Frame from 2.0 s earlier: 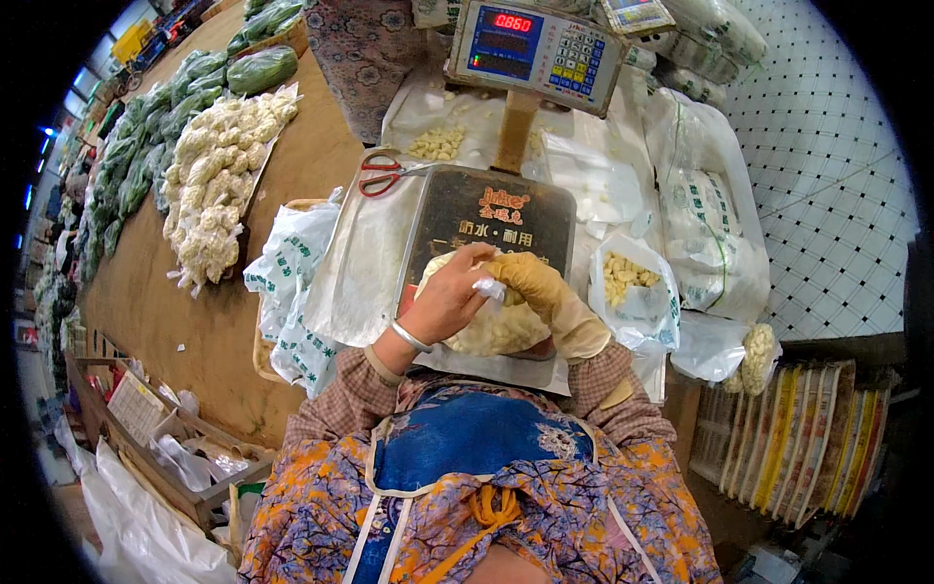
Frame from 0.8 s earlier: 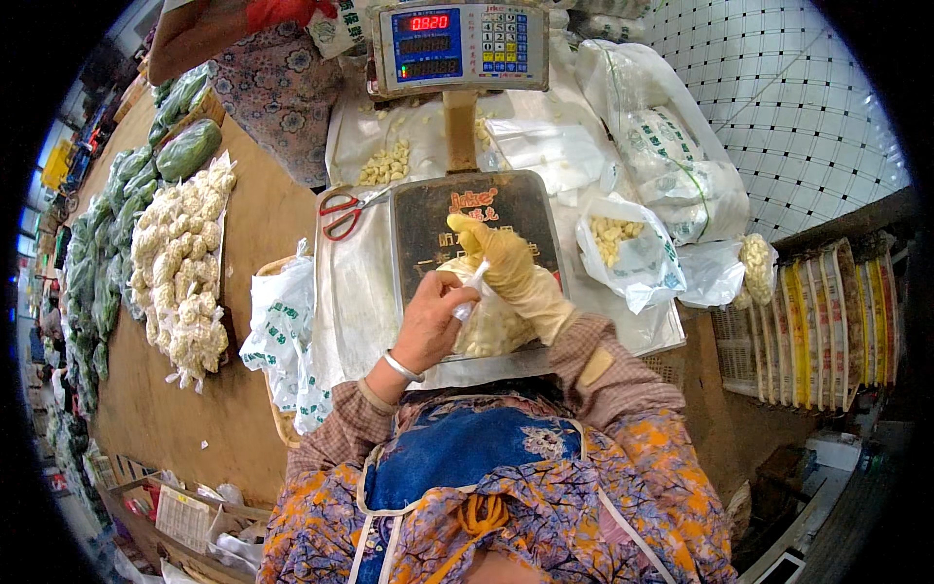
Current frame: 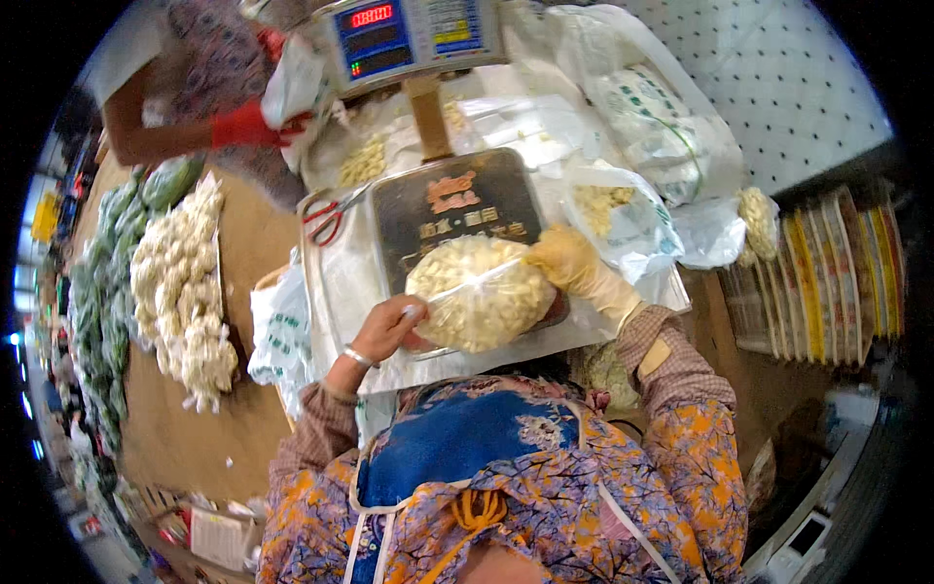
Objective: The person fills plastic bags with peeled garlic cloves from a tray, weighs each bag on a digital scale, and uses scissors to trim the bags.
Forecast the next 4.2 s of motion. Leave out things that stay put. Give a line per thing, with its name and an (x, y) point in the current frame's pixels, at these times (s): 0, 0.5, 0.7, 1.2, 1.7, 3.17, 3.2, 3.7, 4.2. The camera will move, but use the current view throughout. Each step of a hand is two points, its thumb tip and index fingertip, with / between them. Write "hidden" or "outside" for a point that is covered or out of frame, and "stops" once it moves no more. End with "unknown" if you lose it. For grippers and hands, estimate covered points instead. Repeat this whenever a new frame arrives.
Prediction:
knotted clear bag of peeled garlic: (479, 293) (601, 329) (649, 354) (662, 344) (710, 306) hidden hidden hidden hidden
open clear plastic bag: (708, 234) (708, 234) (708, 234) (708, 234) (697, 227) (491, 241) (474, 245) (459, 269) (456, 288)
left hand: (418, 316)/(419, 321) (574, 353)/(593, 336) (586, 342)/(597, 332) (611, 324)/(614, 315) (608, 314)/(610, 300) (461, 251)/(460, 244) (453, 256)/(452, 248) (462, 310)/(441, 271) (482, 309)/(461, 289)
right hand: (526, 266)/(530, 265) (588, 380)/(581, 378) (628, 383)/(623, 378) (653, 360)/(651, 361) (674, 241)/(679, 238) (538, 334)/(525, 307) (541, 323)/(529, 298) (495, 261)/(501, 266) (498, 271)/(505, 278)

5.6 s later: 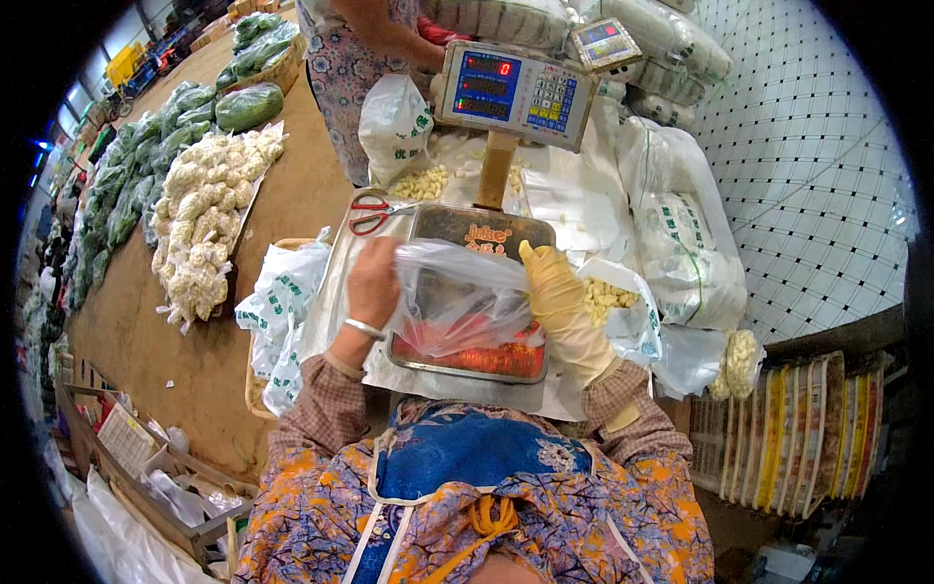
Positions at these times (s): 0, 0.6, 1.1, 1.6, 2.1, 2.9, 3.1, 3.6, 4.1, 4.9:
open clear plastic bag: (460, 295) (413, 282) (467, 254) (473, 304) (492, 299) (490, 282) (483, 288) (479, 286) (500, 266) (488, 323)
opened white bag with green print: (617, 310) (617, 310) (617, 310) (617, 310) (617, 310) (601, 292) (627, 293) (582, 321) (474, 334) (484, 320)
left hand: (389, 262)/(395, 245) (300, 235)/(326, 220) (372, 260)/(360, 226) (472, 335)/(476, 313) (477, 369)/(480, 324) (509, 316)/(516, 286) (445, 274)/(434, 244) (455, 265)/(441, 259) (458, 252)/(461, 245) (439, 380)/(434, 356)
right hand: (528, 274)/(532, 246) (503, 312)/(495, 295) (588, 242)/(572, 234) (542, 287)/(552, 258) (490, 288)/(500, 256) (632, 308)/(639, 286) (670, 284)/(669, 275) (644, 299)/(633, 273) (479, 285)/(477, 275) (538, 339)/(542, 319)

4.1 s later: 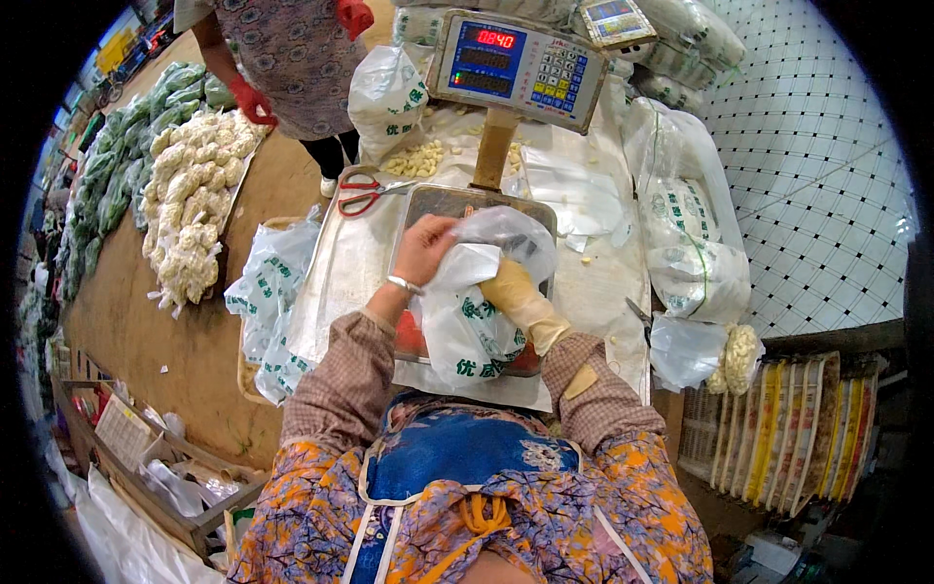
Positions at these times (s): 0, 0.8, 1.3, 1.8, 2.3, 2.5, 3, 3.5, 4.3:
open clear plastic bag: (499, 251) (485, 310) (497, 291) (491, 281) (488, 268) (468, 256) (475, 261) (455, 305) (426, 305)
opened white bag with green print: (470, 321) (480, 306) (481, 273) (484, 264) (468, 254) (485, 232) (482, 245) (469, 258) (504, 213)
left hand: (455, 236)/(458, 228) (433, 368)/(428, 345) (428, 265)/(434, 265) (458, 249)/(462, 254) (430, 235)/(431, 230) (407, 226)/(417, 227) (422, 184)/(428, 197) (401, 237)/(413, 231) (432, 305)/(389, 224)
right hand: (476, 270)/(473, 259) (536, 328)/(541, 306) (572, 283)/(566, 269) (503, 275)/(513, 263) (508, 254)/(512, 251) (529, 228)/(535, 226) (548, 213)/(550, 212) (539, 187)/(539, 186) (631, 162)/(637, 162)

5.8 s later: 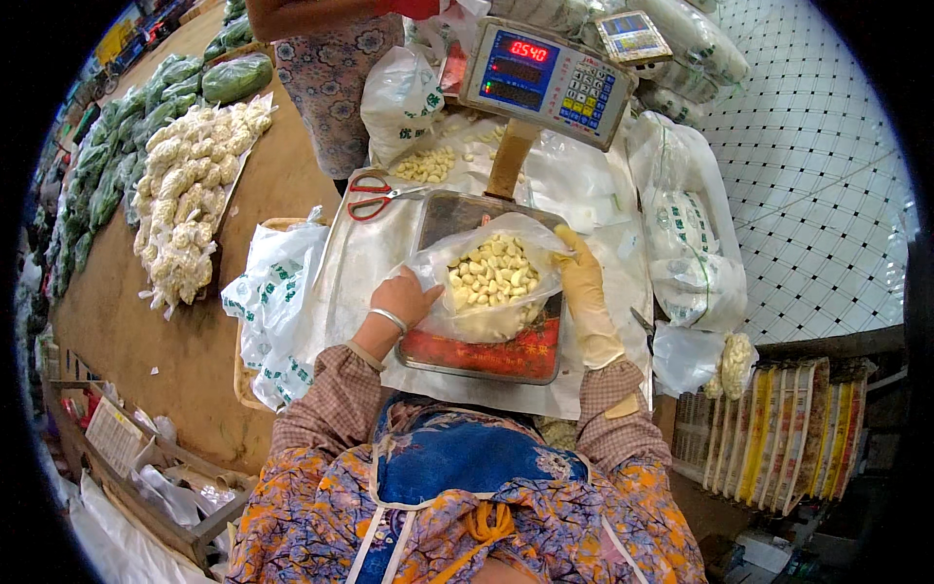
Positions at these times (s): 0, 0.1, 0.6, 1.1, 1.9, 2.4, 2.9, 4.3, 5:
open clear plastic bag: (489, 277) (487, 280) (483, 284) (488, 285) (494, 286) (484, 276) (459, 270) (466, 278) (504, 271)
full white bag with green print: (686, 225) (686, 225) (686, 225) (686, 225) (686, 225) (686, 225) (686, 225) (681, 226) (712, 207)
left hand: (439, 287)/(406, 277) (455, 286)/(417, 274) (432, 278)/(423, 269) (444, 281)/(437, 271) (439, 276)/(434, 271) (417, 244)/(419, 249) (364, 260)/(368, 253) (477, 313)/(476, 296) (668, 284)/(666, 201)
right hand: (551, 258)/(567, 224) (560, 243)/(573, 210) (512, 253)/(513, 243) (514, 260)/(517, 258) (535, 273)/(548, 257) (537, 261)/(548, 252) (641, 246)/(630, 239) (652, 208)/(661, 198) (757, 196)/(754, 187)

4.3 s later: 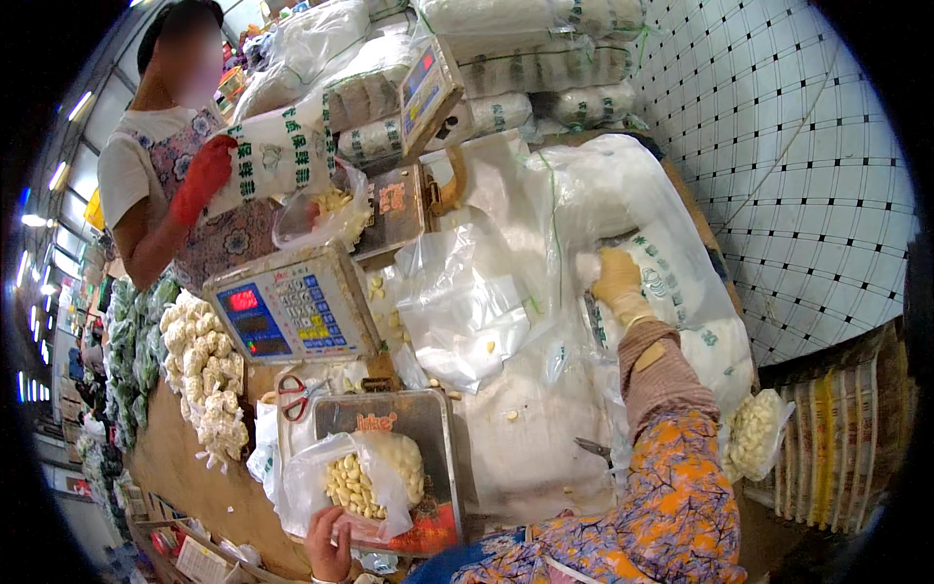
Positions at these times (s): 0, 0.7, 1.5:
full white bag with green print: (647, 282) (566, 391) (536, 465)
left hand: (344, 528)/(340, 515) (486, 521)/(421, 446) (470, 467)/(457, 465)
right hand: (596, 280)/(605, 258) (652, 334)/(662, 284) (630, 448)/(628, 440)

